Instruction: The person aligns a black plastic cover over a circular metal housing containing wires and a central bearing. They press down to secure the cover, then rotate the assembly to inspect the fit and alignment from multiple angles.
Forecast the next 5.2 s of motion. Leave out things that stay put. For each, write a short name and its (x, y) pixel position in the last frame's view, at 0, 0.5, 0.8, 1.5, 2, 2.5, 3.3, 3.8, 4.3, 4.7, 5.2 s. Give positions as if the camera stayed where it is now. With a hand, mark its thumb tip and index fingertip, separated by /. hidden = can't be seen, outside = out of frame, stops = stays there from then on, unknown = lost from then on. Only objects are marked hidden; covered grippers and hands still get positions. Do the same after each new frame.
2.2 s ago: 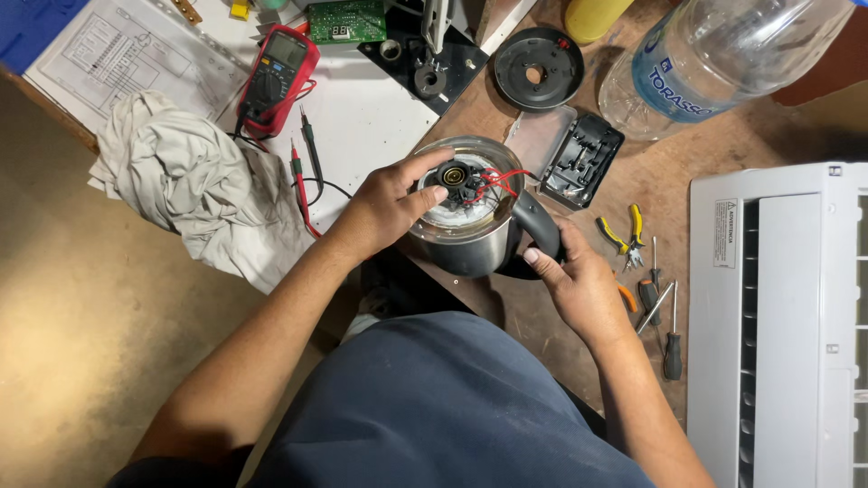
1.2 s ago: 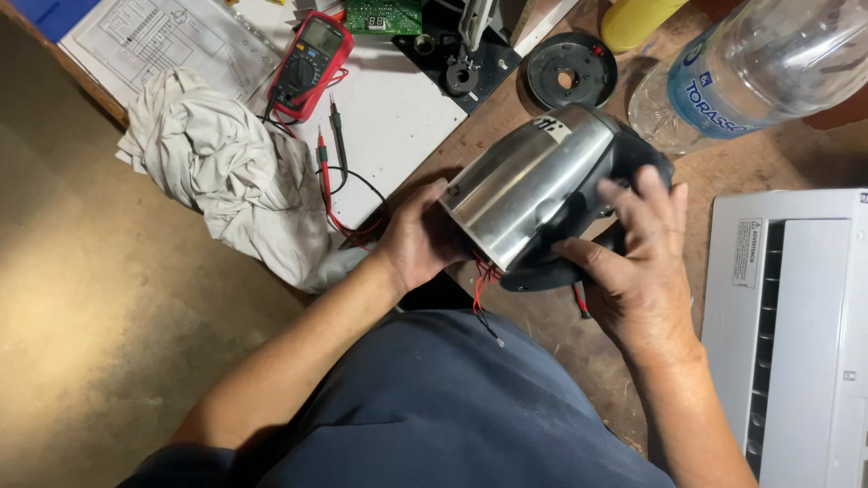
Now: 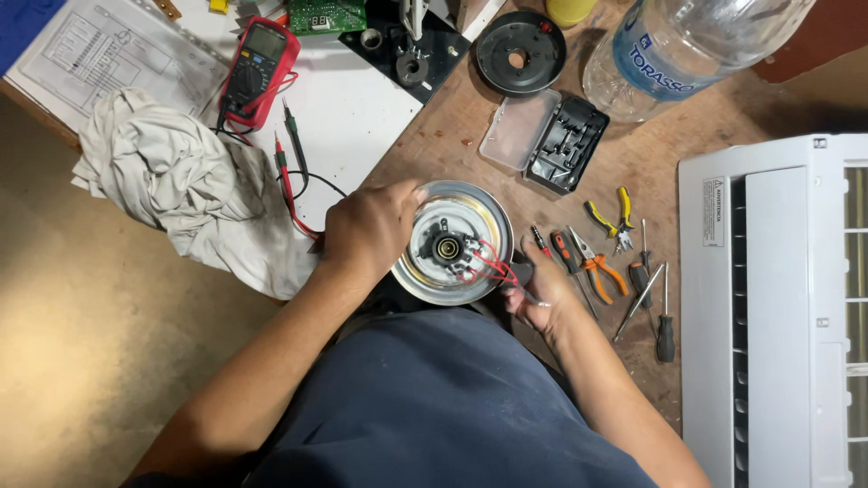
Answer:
stainless steel electric kettle: (452, 245) (471, 240) (472, 244) (464, 249) (468, 251) (470, 254) (513, 225) stops
round black plastic cover: (521, 53) (521, 53) (521, 53) (521, 53) (521, 53) (521, 53) (522, 51) (571, 59) (636, 306) (606, 296) (582, 183)
left hand: (422, 194)/(417, 191) (439, 195)/(434, 187) (439, 199)/(435, 184) (437, 204)/(438, 186) (438, 207)/(441, 184) (440, 209)/(442, 183) (498, 93)/(511, 86) (539, 117)/(528, 99) (635, 274)/(610, 303) (573, 240)/(590, 250) (541, 192)/(524, 180)
right hand: (528, 233)/(508, 265) (564, 227)/(539, 229) (506, 264)/(525, 220) (530, 275)/(536, 248) (543, 290)/(548, 267) (539, 286)/(539, 273) (569, 306)/(568, 289) (607, 306)/(610, 288) (636, 308)/(603, 280) (620, 275)/(581, 279) (561, 261)/(546, 253)

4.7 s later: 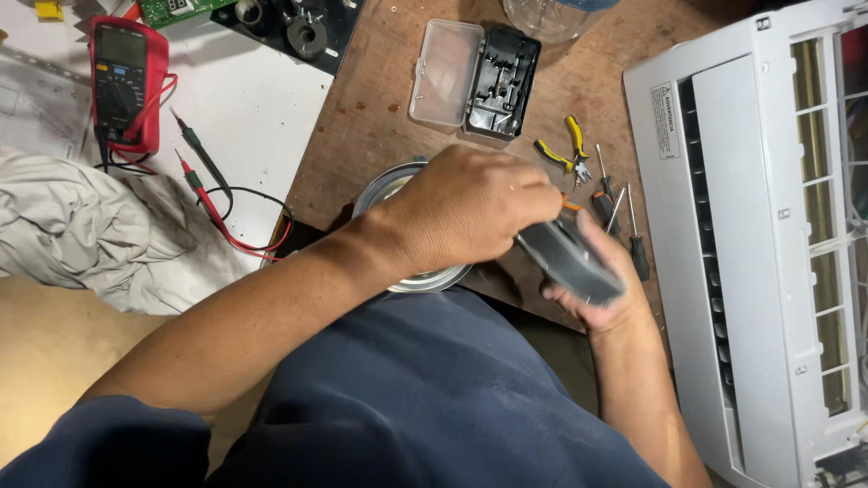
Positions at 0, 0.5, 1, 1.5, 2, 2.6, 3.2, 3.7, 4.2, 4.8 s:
round black plastic cover: (570, 258) (520, 143) (430, 212) (411, 228) (411, 254) (390, 287) (395, 286) (411, 262) (434, 255) (450, 266)
left hand: (524, 204)/(545, 210) (476, 163)/(454, 155) (418, 256)/(380, 204) (403, 277)/(361, 177) (398, 281)/(392, 137) (384, 219)/(420, 182) (392, 329)/(410, 208) (392, 303)/(372, 275) (446, 327)/(388, 273) (464, 361)/(410, 277)
right hand: (584, 216)/(547, 227) (520, 222)/(503, 216) (446, 210)/(443, 219) (431, 219)/(440, 240) (410, 239)/(430, 247) (400, 251)/(427, 259) (412, 261)/(431, 263) (406, 267)/(434, 268) (409, 268)/(432, 270) (412, 271)/(444, 273)

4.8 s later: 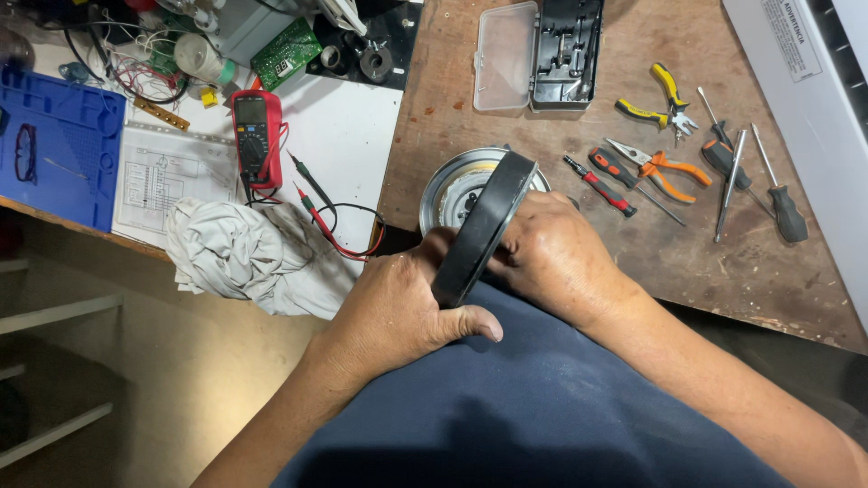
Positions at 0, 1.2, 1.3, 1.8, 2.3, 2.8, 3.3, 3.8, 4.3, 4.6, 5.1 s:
round black plastic cover: (484, 228) (517, 210) (520, 206) (528, 209) (505, 173) (527, 188) (536, 209) (520, 175) (523, 163) stops
left hand: (514, 322)/(465, 252) (475, 277)/(474, 214) (475, 278)/(474, 213) (481, 276)/(479, 215) (476, 238)/(470, 213) (477, 237)/(476, 224) (469, 218)/(465, 203) (458, 200)/(463, 189) (457, 191)/(462, 167) (460, 189)/(460, 165) (461, 182)/(459, 159)
right hand: (473, 250)/(504, 247) (486, 240)/(501, 221) (488, 233)/(505, 211) (486, 229)/(508, 204) (482, 241)/(487, 232) (491, 243)/(497, 222) (522, 233)/(530, 232) (490, 215)/(506, 216) (474, 192)/(485, 200) (478, 193)/(484, 201) (480, 188)/(485, 203)

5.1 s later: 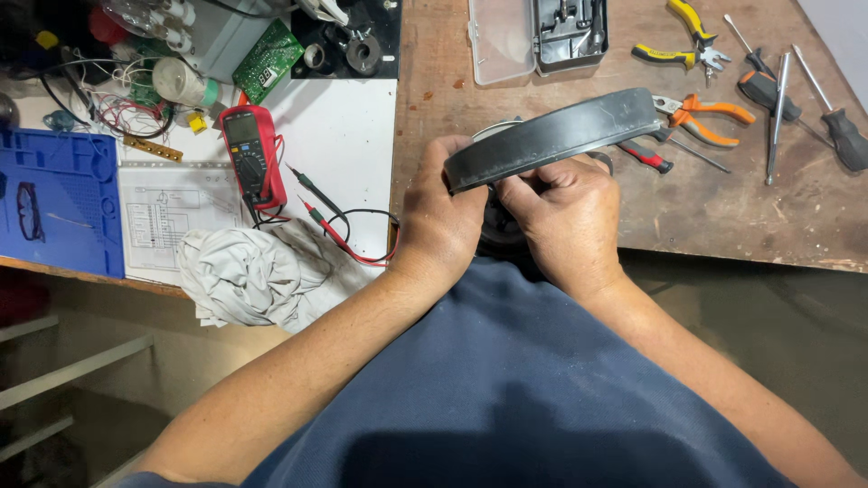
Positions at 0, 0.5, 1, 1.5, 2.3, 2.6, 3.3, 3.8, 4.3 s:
round black plastic cover: (551, 140) (562, 134) (570, 136) (569, 152) (554, 105) (560, 107) (558, 105) (562, 111) (567, 121)
left hand: (478, 170)/(471, 145) (482, 174)/(481, 146) (488, 170)/(489, 152) (480, 168)/(478, 143) (475, 165)/(472, 163) (479, 161)/(474, 161) (477, 163)/(474, 163) (480, 169)/(474, 171) (483, 164)/(484, 159)
right hand: (499, 173)/(507, 189) (511, 177)/(522, 191) (508, 175)/(530, 157) (540, 189)/(552, 202) (514, 154)/(518, 151) (516, 146)/(532, 155) (515, 151)/(526, 156) (517, 149)/(535, 157) (528, 152)/(542, 163)

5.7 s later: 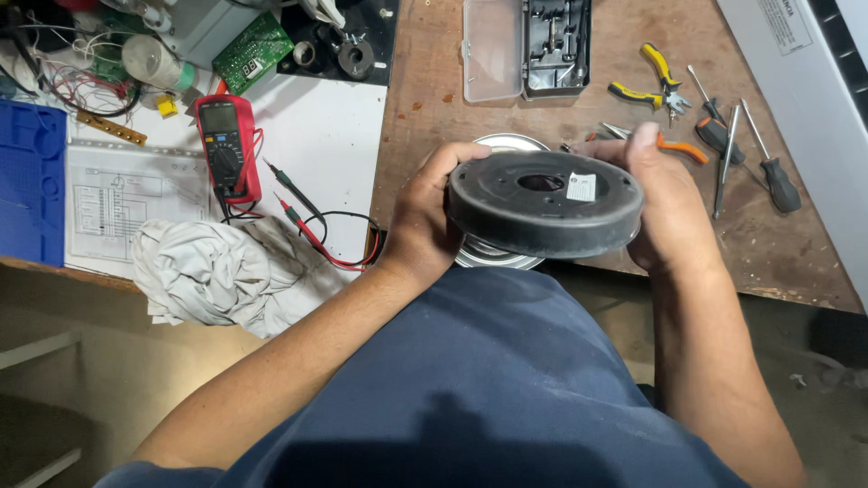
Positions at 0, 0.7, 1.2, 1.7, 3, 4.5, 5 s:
stainless steel electric kettle: (499, 259) (499, 259) (514, 188) (519, 198) (528, 202) (469, 258) (465, 219)
round black plastic cover: (544, 201) (508, 219) (455, 194) (461, 201) (469, 201) (524, 184) (543, 182)
left hand: (476, 194)/(488, 159) (463, 197)/(475, 127) (425, 153)/(424, 110) (480, 283)/(496, 141) (455, 192)/(416, 130) (481, 166)/(471, 122) (468, 198)/(477, 170)
right hand: (646, 122)/(576, 156) (571, 221)/(574, 199) (541, 227)/(532, 182) (538, 223)/(521, 176) (553, 212)/(531, 172) (599, 140)/(589, 166) (596, 122)/(576, 154)

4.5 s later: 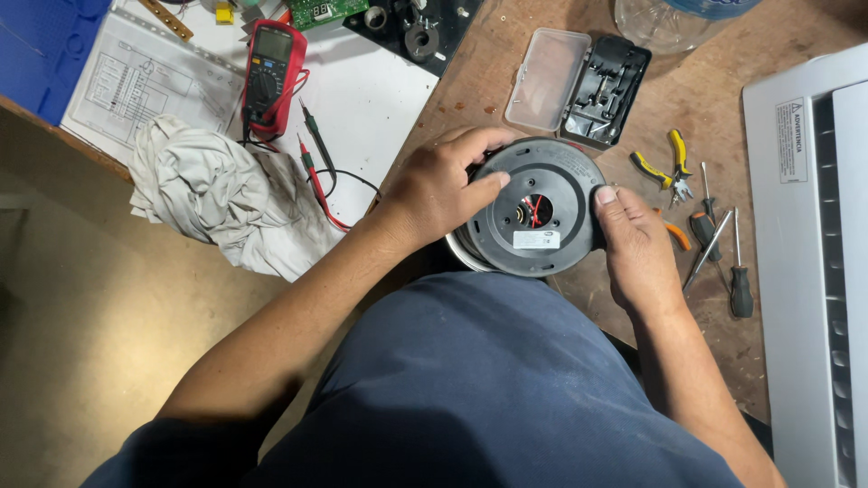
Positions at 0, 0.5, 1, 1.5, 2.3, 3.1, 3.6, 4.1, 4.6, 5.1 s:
stainless steel electric kettle: (468, 251) (474, 218) (505, 147) (505, 147) (505, 147) (527, 211) (510, 185) (498, 178) (530, 197) (540, 199)
round black plastic cover: (534, 207) (552, 212) (546, 220) (546, 218) (536, 222) (526, 212) (508, 185) (479, 161) (482, 170) (490, 168)
left hand: (506, 176)/(511, 135) (482, 201)/(500, 179) (513, 235)/(526, 183) (487, 219)/(520, 179) (450, 200)/(467, 199) (508, 209)/(501, 139) (497, 188)/(477, 118) (476, 178)/(438, 80) (508, 243)/(550, 149) (523, 228)/(561, 153)
right hand: (611, 195)/(594, 214) (616, 177)/(589, 198) (614, 186)/(592, 210) (613, 192)/(590, 211) (611, 212)/(592, 227) (580, 210)/(596, 166) (572, 180)/(574, 131) (519, 225)/(535, 177) (525, 225)/(535, 175) (534, 223)/(543, 177)

